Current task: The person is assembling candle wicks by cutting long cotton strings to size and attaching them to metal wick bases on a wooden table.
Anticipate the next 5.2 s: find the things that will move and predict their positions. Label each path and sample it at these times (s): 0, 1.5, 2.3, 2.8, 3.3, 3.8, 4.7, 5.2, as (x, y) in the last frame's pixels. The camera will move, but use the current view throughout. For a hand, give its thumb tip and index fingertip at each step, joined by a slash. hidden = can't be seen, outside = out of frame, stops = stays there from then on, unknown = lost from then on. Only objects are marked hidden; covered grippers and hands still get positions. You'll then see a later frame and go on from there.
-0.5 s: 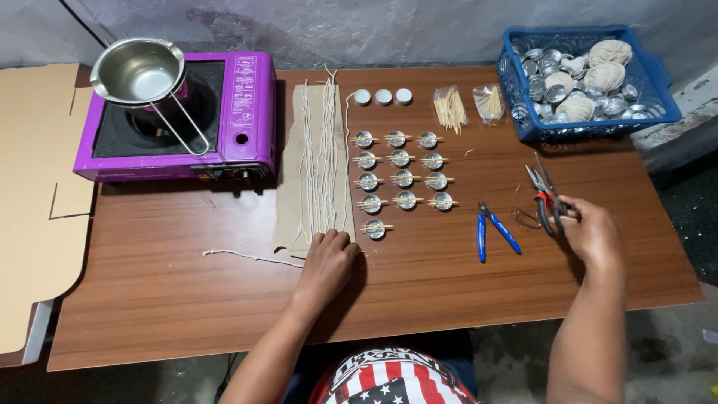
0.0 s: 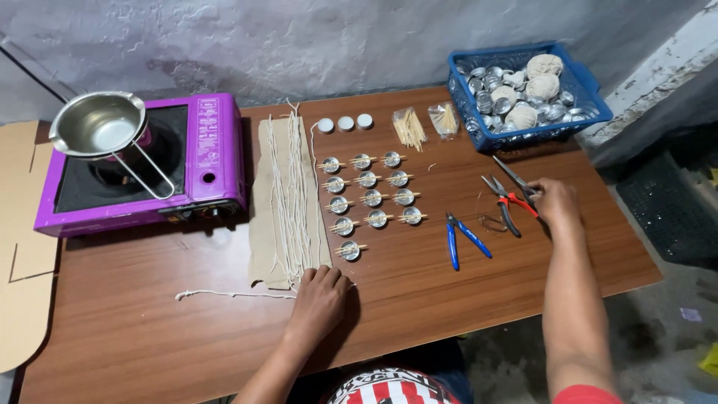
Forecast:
pair of wooden toothpicks: hidden hidden (425, 147) (422, 155) (363, 248) (361, 250) (361, 260) (359, 257)
left hand: (338, 288)/(341, 288) (297, 246)/(298, 240) (301, 248)/(301, 241) (310, 250)/(310, 244) (362, 240)/(359, 238) (355, 242)/(352, 238) (353, 263)/(356, 256) (350, 262)/(352, 260)
right hand: (535, 192)/(528, 187) (420, 145)/(416, 153) (433, 155)/(438, 161) (428, 168)/(429, 172) (366, 250)/(364, 247) (366, 259)/(364, 259) (369, 266)/(368, 263) (462, 198)/(474, 196)

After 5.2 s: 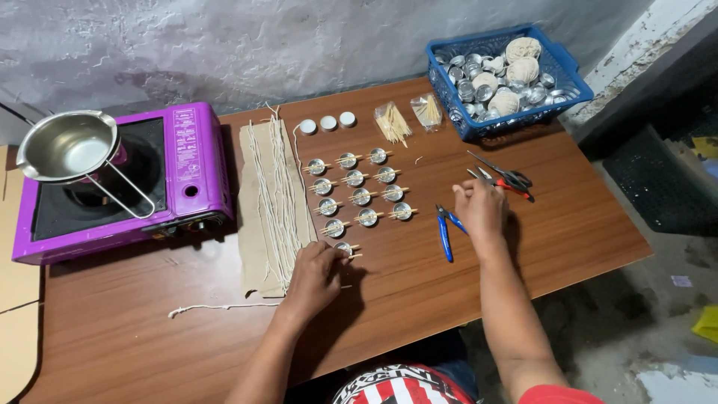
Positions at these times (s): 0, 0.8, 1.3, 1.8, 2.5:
pair of wooden toothpicks: (353, 257) (354, 249) (343, 244) (337, 242) (335, 242)
aluminium tealight cup: (402, 210) (396, 225) (371, 259) stops
toothpick holder with wick: (402, 212) (388, 230) (368, 269) stops
thin copper wire coil: hidden hidden (404, 239) (413, 235) (423, 230)
left hand: (345, 263)/(347, 261) (350, 259)/(350, 254) (338, 253)/(339, 247) (334, 250)/(333, 242) (332, 251)/(332, 243)
right hand: (452, 190)/(464, 187) (403, 233)/(402, 229) (405, 225)/(405, 222) (397, 244)/(401, 237) (386, 273)/(386, 268)

